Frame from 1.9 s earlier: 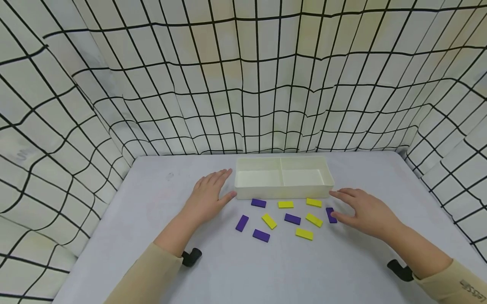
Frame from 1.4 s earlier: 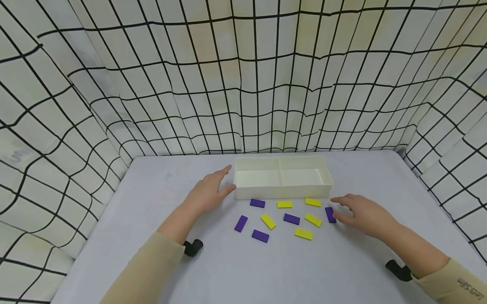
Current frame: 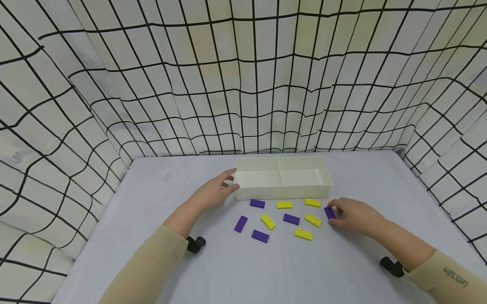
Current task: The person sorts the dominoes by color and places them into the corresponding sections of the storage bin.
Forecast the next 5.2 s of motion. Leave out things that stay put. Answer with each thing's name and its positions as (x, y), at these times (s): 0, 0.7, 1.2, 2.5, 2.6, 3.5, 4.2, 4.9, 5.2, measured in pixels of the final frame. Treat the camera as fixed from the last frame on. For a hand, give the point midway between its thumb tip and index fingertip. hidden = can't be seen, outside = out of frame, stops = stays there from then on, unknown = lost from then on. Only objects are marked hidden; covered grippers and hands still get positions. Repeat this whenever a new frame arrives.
purple domino: (330, 214) (330, 213) (333, 213) (327, 198) (324, 196) (288, 178) (259, 178) (253, 180) (253, 181)
right hand: (317, 217) (316, 216) (319, 216) (315, 199) (313, 197) (276, 179) (249, 179) (243, 181) (243, 181)

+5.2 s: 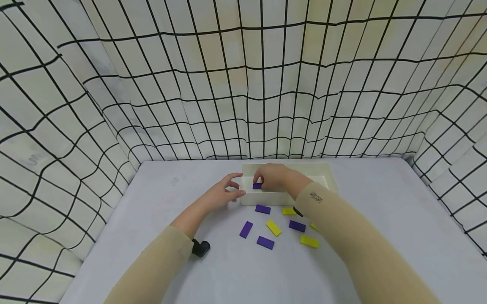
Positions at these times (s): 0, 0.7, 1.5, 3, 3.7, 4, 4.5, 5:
right hand: (249, 186) (246, 186) (249, 184) (287, 217) (284, 227) (285, 228) (284, 227) (283, 219)

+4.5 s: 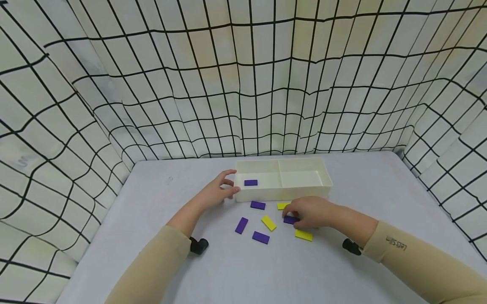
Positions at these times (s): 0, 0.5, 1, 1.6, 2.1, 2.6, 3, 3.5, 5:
purple domino: (291, 220) (289, 213) (284, 194) (273, 182) (269, 181) stops
right hand: (279, 223) (277, 215) (272, 196) (262, 184) (257, 182) (256, 182) (256, 181) (257, 181) (263, 192)

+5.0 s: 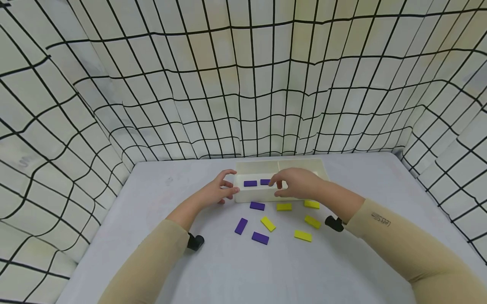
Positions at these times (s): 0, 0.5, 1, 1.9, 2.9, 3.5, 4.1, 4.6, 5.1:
purple domino: (260, 238) (260, 238) (260, 238) (259, 238) (260, 228) (271, 200) (271, 186) (269, 176) (265, 173)
right hand: (263, 192) (262, 207) (250, 224) (245, 240) (246, 230) (258, 203) (259, 189) (256, 179) (254, 175)

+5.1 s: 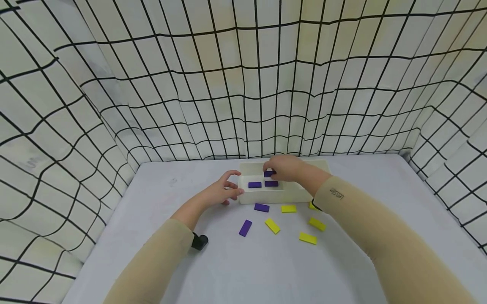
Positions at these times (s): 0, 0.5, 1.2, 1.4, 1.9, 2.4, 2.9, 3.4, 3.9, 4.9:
right hand: (258, 176) (259, 177) (262, 178) (260, 178) (258, 179) (258, 177) (260, 187) (252, 201) (238, 220) (236, 231)

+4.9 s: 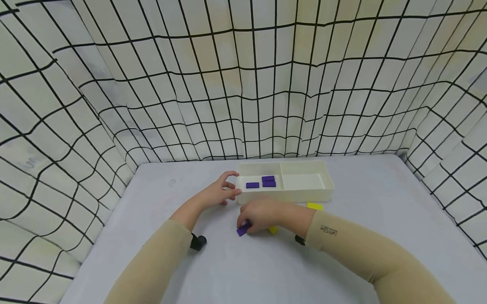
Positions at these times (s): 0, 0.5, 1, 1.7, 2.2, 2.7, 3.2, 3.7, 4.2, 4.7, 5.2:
purple domino: (244, 229) (245, 230) (248, 219) (260, 185) (259, 179) (258, 178) stops
right hand: (234, 231) (234, 233) (238, 222) (248, 189) (249, 182) (248, 181) (243, 181) (244, 180) (245, 180) (251, 181) (258, 189)

